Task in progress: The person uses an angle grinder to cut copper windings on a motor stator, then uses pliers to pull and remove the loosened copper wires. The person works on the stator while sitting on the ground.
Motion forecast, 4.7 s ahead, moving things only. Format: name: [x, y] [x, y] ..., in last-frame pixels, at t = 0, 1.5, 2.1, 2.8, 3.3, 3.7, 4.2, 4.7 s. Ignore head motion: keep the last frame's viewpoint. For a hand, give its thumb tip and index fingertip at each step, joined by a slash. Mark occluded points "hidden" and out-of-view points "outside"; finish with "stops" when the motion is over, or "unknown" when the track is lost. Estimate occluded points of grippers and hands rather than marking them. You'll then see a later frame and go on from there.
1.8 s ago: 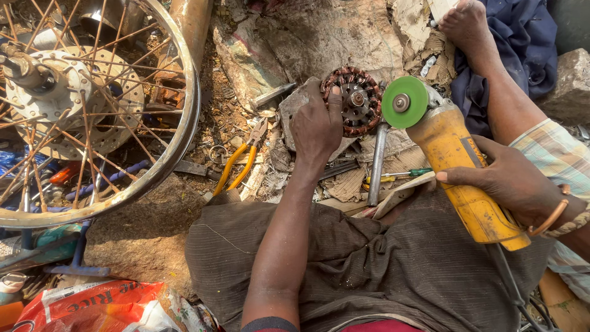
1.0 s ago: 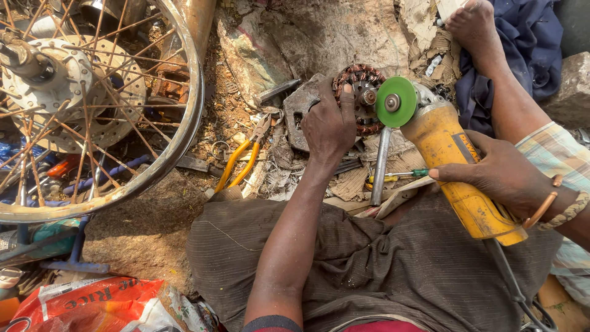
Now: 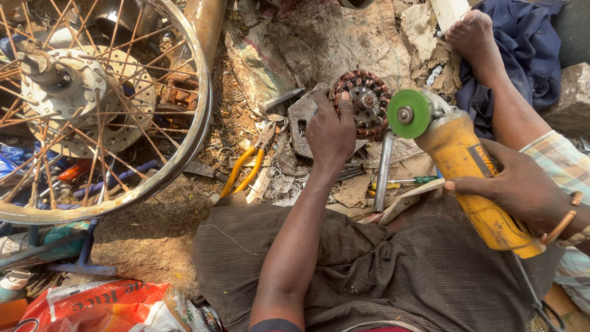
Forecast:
yellow angle grinder with green disc: [463, 169] [450, 167] [455, 173] [462, 180] [476, 177] [502, 192] [502, 204] [509, 232]
copper-wound motor stator with shaft: [362, 104] [367, 105] [367, 108] [382, 60] stops
left hand: [344, 94]/[326, 92] [355, 98]/[341, 88] [353, 96]/[338, 87] [277, 73]/[294, 73] [380, 212]/[361, 181] [517, 265]/[481, 246] [504, 271]/[472, 249] [532, 311]/[474, 255]
right hand: [449, 184]/[467, 168] [428, 182]/[449, 158] [436, 190]/[457, 163] [462, 190]/[452, 186] [478, 188]/[460, 180] [503, 206]/[483, 186] [510, 222]/[488, 200] [514, 266]/[493, 232]

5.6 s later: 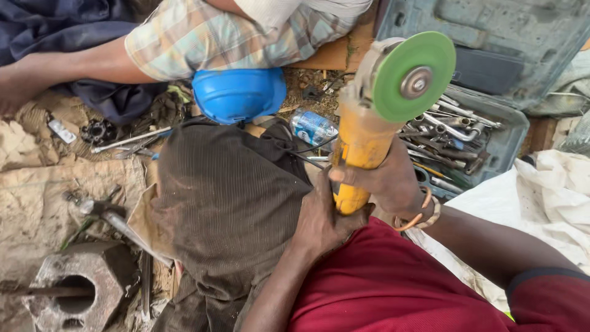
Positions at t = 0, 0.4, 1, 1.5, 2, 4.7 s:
yellow angle grinder with green disc: [373, 124] [473, 101] [470, 178] [465, 166] [460, 181] hidden
left hand: [371, 210]/[334, 162] [233, 218]/[220, 198] [107, 240]/[104, 243] [137, 232]/[119, 232] [138, 234]/[122, 233] outside
right hand: [336, 176]/[340, 143] [443, 123]/[450, 109] [465, 199]/[467, 169] [457, 182]/[457, 168] [453, 197]/[459, 184] [144, 305]/[153, 294]

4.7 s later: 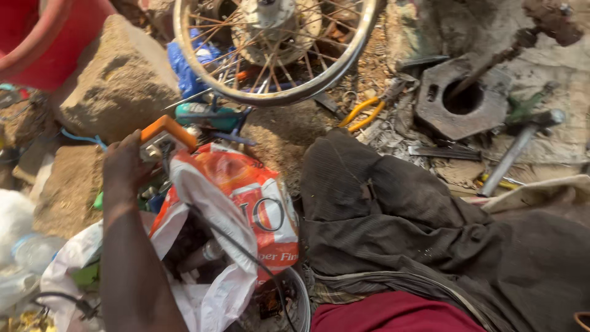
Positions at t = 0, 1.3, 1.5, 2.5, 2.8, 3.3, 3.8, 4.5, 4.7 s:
copper-wound motor stator with shaft: [549, 22] [531, 28] [557, 2] [474, 100] stops
left hand: [154, 159]/[141, 131] [533, 56]/[513, 53] [568, 36]/[546, 30] [506, 164]/[495, 150] [362, 202]/[345, 179] outside/[435, 300] outside [541, 296]/[547, 239] [507, 254]/[494, 231]
right hand: [583, 238]/[577, 239] outside outside outside outside outside/[530, 309] outside [583, 196]/[583, 184] [526, 186]/[524, 181]

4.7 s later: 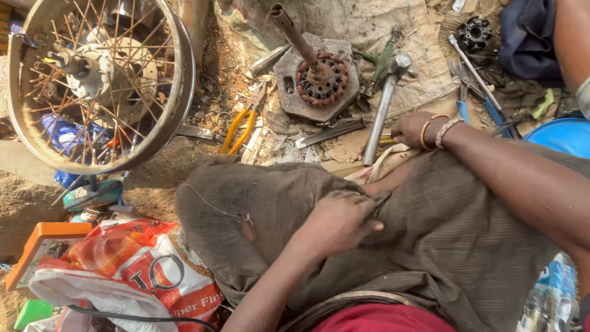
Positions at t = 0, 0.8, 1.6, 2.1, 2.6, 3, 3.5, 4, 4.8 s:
yellow-handled pliers: [243, 123] [243, 123] [235, 130] [248, 108] [247, 111] [401, 91] [395, 84] [412, 87] [381, 101]
steel hammer: [383, 107] [383, 107] [383, 107] [394, 95] [421, 74] stops
left hand: [372, 226]/[361, 205] [310, 46]/[311, 44] [255, 108]/[246, 97] [252, 107]/[243, 105] [248, 101]/[247, 103] [303, 66]/[296, 71] [336, 100]/[310, 58] [327, 113]/[308, 59] [324, 112]/[310, 60]
right hand: [391, 143]/[392, 137] [421, 84]/[436, 73] [407, 77]/[419, 58] [383, 106]/[377, 99] [391, 95]/[389, 66] [372, 80]/[372, 63] [389, 81]/[391, 73] [409, 99]/[411, 83] [384, 102]/[388, 88]

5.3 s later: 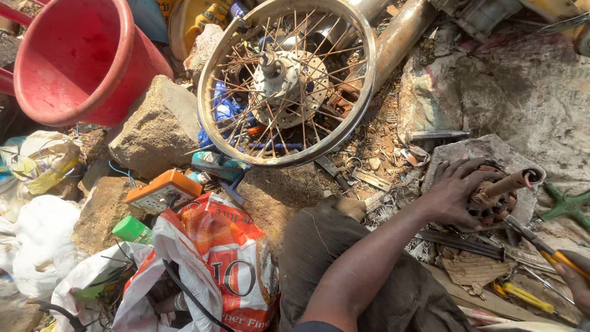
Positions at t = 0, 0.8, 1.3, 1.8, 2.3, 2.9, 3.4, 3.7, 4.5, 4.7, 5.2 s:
copper-wound motor stator with shaft: [487, 196] [483, 188] [483, 188] [483, 183] [481, 186] [480, 186] [489, 182] [494, 180] [486, 185] [477, 181] [472, 186]
yellow-handled pliers: [551, 254] [556, 239] [546, 246] [535, 259] [536, 248] [527, 246] [547, 236] [538, 230] [540, 270] [547, 251] [550, 240]
left hand: [479, 235]/[498, 174] [477, 224]/[487, 170] [478, 225]/[485, 168] [492, 219]/[486, 163] [482, 227]/[481, 163] [482, 226]/[479, 161] [529, 163]/[513, 172] [531, 161]/[515, 170] [461, 173]/[446, 184] [466, 159]/[468, 152] [475, 157]/[457, 159]
right hand: [543, 255]/[548, 249] [544, 238]/[576, 229] [553, 265]/[566, 269] [531, 250]/[518, 270] [532, 268]/[532, 266] [523, 271]/[531, 264] [548, 257]/[564, 257] [538, 241]/[556, 235] [543, 288]/[543, 268] [548, 268]/[554, 256] [551, 246]/[566, 247]

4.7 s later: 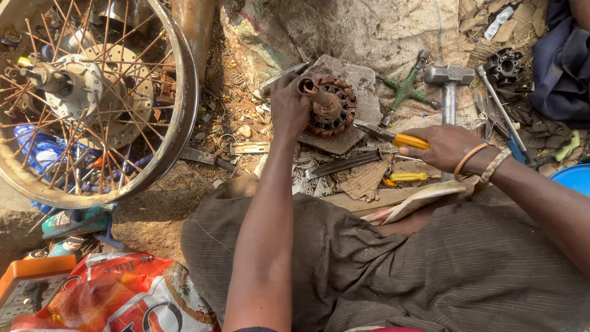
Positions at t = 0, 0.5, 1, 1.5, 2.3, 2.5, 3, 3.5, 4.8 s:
yellow-handled pliers: [396, 138] [391, 129] [390, 133] [396, 138] [391, 133] [399, 132] [396, 141] [386, 142] [389, 158]
left hand: [308, 90]/[308, 82] [314, 85]/[305, 93] [316, 85]/[309, 95] [317, 84]/[309, 97] [321, 84]/[312, 96] [321, 85]/[313, 95] [319, 85]/[311, 96] [318, 84]/[310, 97] [289, 80]/[286, 96]
right hand: [400, 152]/[404, 138] [391, 135]/[404, 128] [385, 140]/[399, 135] [389, 144]/[405, 146] [382, 140]/[408, 133] [379, 138]/[400, 124] [395, 150]/[409, 163] [389, 159]/[392, 156] [393, 171]/[394, 155]

